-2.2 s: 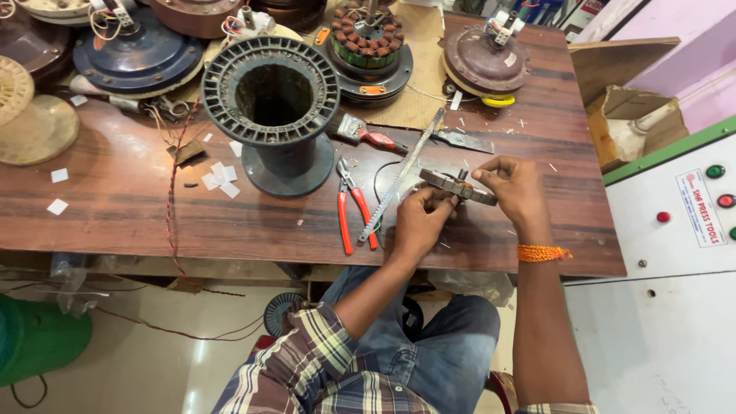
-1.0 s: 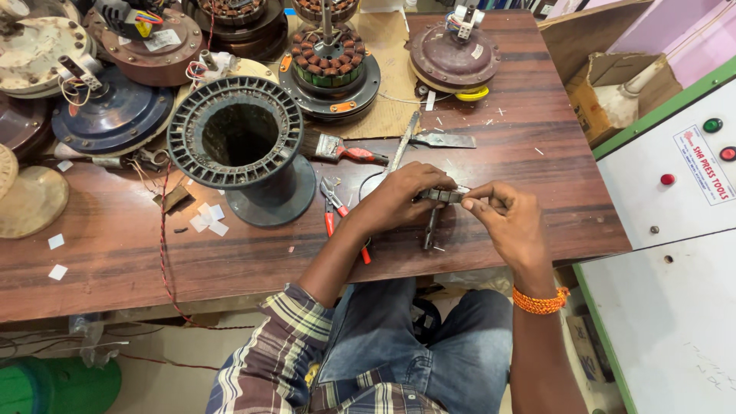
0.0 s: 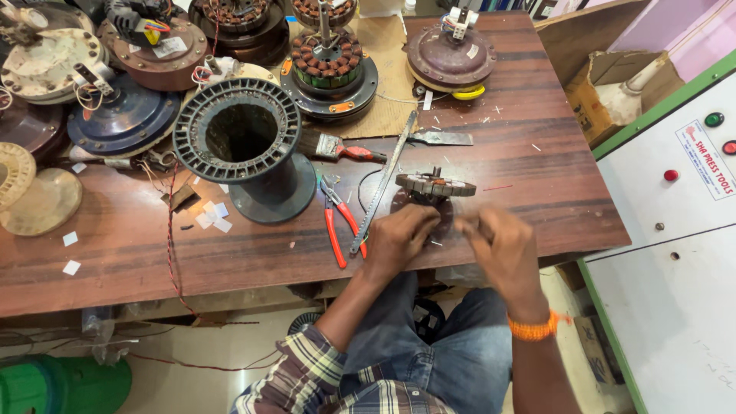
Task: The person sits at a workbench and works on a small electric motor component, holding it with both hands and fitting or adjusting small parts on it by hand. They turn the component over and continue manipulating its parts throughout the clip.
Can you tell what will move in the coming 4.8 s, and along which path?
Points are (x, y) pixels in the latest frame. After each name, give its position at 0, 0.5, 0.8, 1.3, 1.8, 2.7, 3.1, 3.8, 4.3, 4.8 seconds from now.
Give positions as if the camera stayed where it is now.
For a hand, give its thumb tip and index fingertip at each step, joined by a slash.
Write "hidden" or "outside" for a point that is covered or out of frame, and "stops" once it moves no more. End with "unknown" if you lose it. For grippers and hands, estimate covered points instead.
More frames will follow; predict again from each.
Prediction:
grey metal motor stator with shaft: (436, 186) (420, 191) (424, 188) (431, 193) (418, 190) (419, 187) (404, 193) (412, 193) stops
left hand: (434, 224)/(434, 212) (420, 209)/(420, 210) (421, 196)/(421, 199) (430, 205)/(447, 161) (417, 202)/(427, 180) (415, 235)/(425, 221) (409, 214)/(408, 209) (406, 204)/(407, 203) (417, 207)/(430, 156) (411, 206)/(417, 178)
right hand: (458, 225)/(467, 218) (432, 175)/(439, 173) (441, 171)/(448, 172) (476, 174)/(478, 174) (437, 204)/(437, 201) (436, 253)/(441, 247) (421, 189)/(429, 185) (434, 169)/(439, 167) (466, 173)/(470, 171) (437, 218)/(436, 216)

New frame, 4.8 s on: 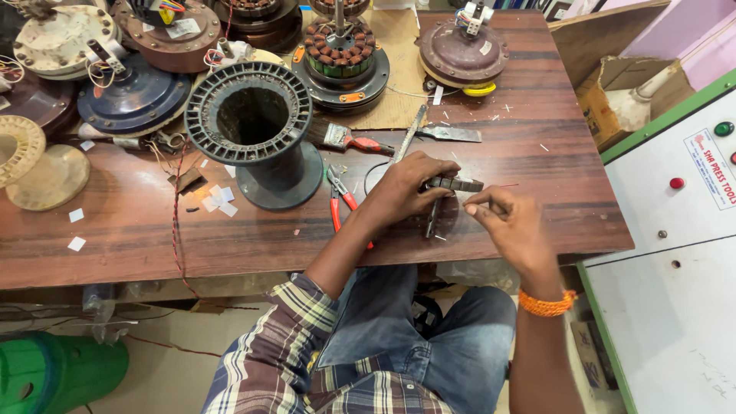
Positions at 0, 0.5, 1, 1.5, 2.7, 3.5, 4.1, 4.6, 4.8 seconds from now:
grey metal motor stator with shaft: (451, 184) (449, 186) (444, 181) (428, 184) (444, 184) (439, 183) (426, 188) (433, 185) (433, 186)
left hand: (446, 195)/(455, 166) (444, 198)/(456, 176) (435, 234)/(451, 222) (432, 205)/(432, 199) (442, 196)/(453, 166) (433, 245)/(444, 226) (423, 205)/(428, 203) (427, 199)/(429, 197) (430, 196)/(430, 196)
right hand: (473, 209)/(471, 207) (456, 215)/(457, 209) (451, 244)/(453, 237) (444, 172)/(449, 168) (470, 197)/(473, 196) (443, 248)/(444, 241) (439, 174)/(442, 172) (453, 166)/(458, 161) (459, 170)/(462, 169)

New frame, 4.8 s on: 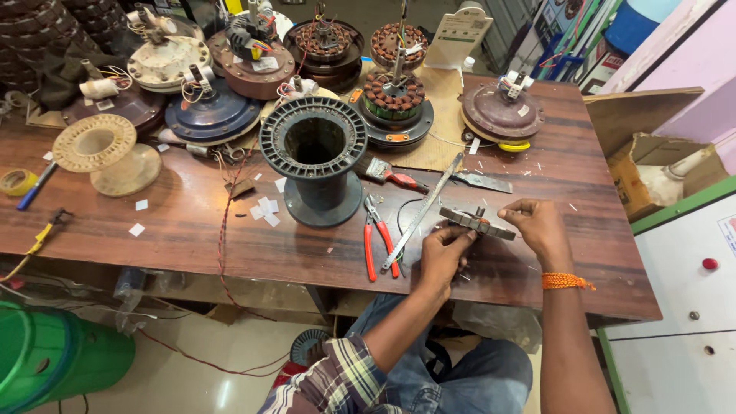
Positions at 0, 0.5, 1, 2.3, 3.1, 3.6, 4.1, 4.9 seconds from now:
grey metal motor stator with shaft: (477, 223) (493, 230) (487, 228) (474, 222) (482, 221) (474, 218) (474, 217) (467, 221)
left hand: (474, 232)/(473, 232) (485, 238)/(497, 219) (477, 238)/(491, 218) (469, 236)/(469, 237) (478, 236)/(494, 202) (469, 233)/(483, 212) (457, 276)/(475, 253) (461, 239)/(435, 207)
right hand: (501, 213)/(504, 213) (539, 228)/(539, 229) (486, 262)/(492, 261) (497, 207)/(503, 206) (511, 233)/(512, 233) (482, 248)/(482, 245) (471, 265)/(473, 265) (484, 203)/(490, 200)

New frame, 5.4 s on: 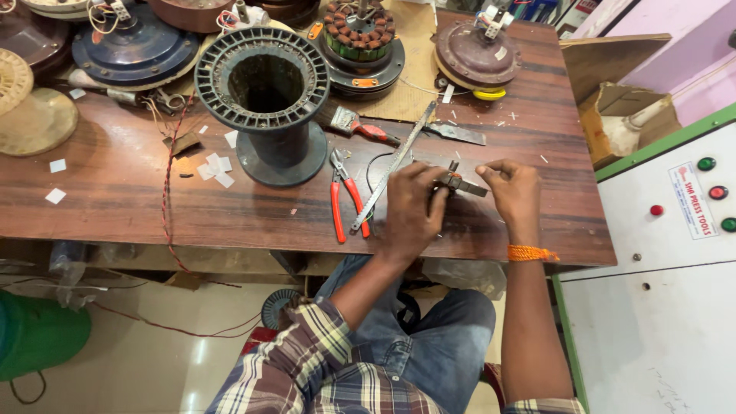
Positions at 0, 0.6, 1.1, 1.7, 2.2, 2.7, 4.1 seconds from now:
left hand: (445, 190)/(439, 165) (454, 192)/(470, 137) (451, 192)/(462, 154) (443, 242)/(455, 214) (436, 205)/(429, 203) (441, 188)/(434, 188) (450, 193)/(462, 173)
right hand: (481, 170)/(488, 170) (475, 201)/(476, 199) (457, 213)/(463, 207) (450, 233)/(452, 225) (469, 173)/(472, 170) (471, 156)/(476, 156) (459, 208)/(463, 201)

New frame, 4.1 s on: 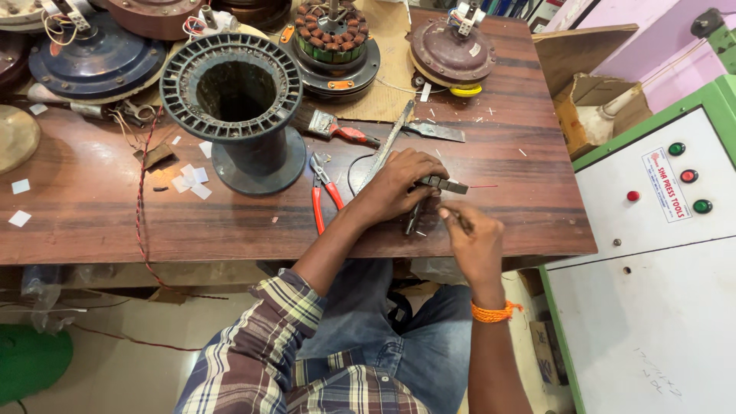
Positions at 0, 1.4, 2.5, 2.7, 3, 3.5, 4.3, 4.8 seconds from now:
grey metal motor stator with shaft: (437, 183) (419, 178) (430, 179) (434, 181) (440, 184) (435, 182) (418, 178) (426, 175)
left hand: (433, 195)/(444, 175) (422, 198)/(422, 197) (414, 191)/(416, 192) (420, 197)/(415, 179) (436, 193)/(453, 168) (430, 191)/(445, 165) (424, 208)/(420, 199) (421, 187)/(420, 189)
right hand: (443, 210)/(446, 203) (435, 166)/(437, 165) (455, 170)/(456, 170) (464, 169)/(464, 171) (490, 171)/(488, 174) (436, 212)/(441, 209) (445, 186)/(452, 184) (446, 158)/(450, 157)

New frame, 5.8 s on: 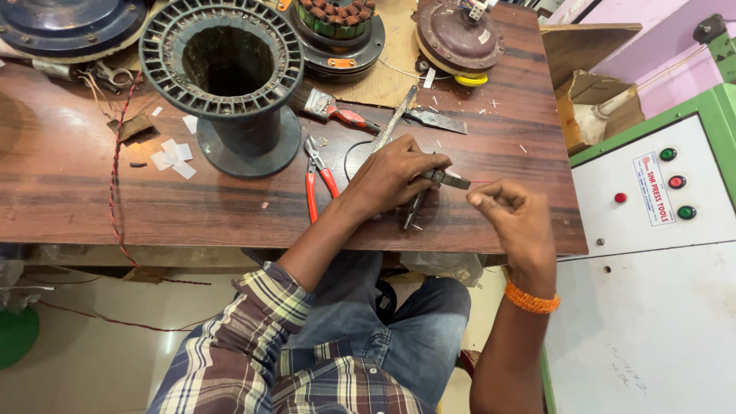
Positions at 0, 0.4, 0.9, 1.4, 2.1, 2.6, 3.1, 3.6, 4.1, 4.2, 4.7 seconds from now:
left hand: (431, 188)/(447, 159) (427, 190)/(444, 164) (425, 221)/(426, 204) (421, 194)/(421, 191) (435, 192)/(461, 146) (433, 189)/(448, 161) (428, 225)/(432, 212) (422, 197)/(418, 197) (425, 186)/(419, 180) (432, 196)/(428, 179) (435, 192)/(449, 164)
right hand: (473, 198)/(473, 196) (428, 216)/(426, 212) (451, 238)/(452, 230) (447, 159)/(450, 156) (479, 166)/(480, 167) (446, 214)/(451, 212) (442, 239)/(445, 231) (449, 158)/(453, 155) (458, 165)/(458, 165) (463, 166)/(464, 165) (467, 194)/(467, 191)

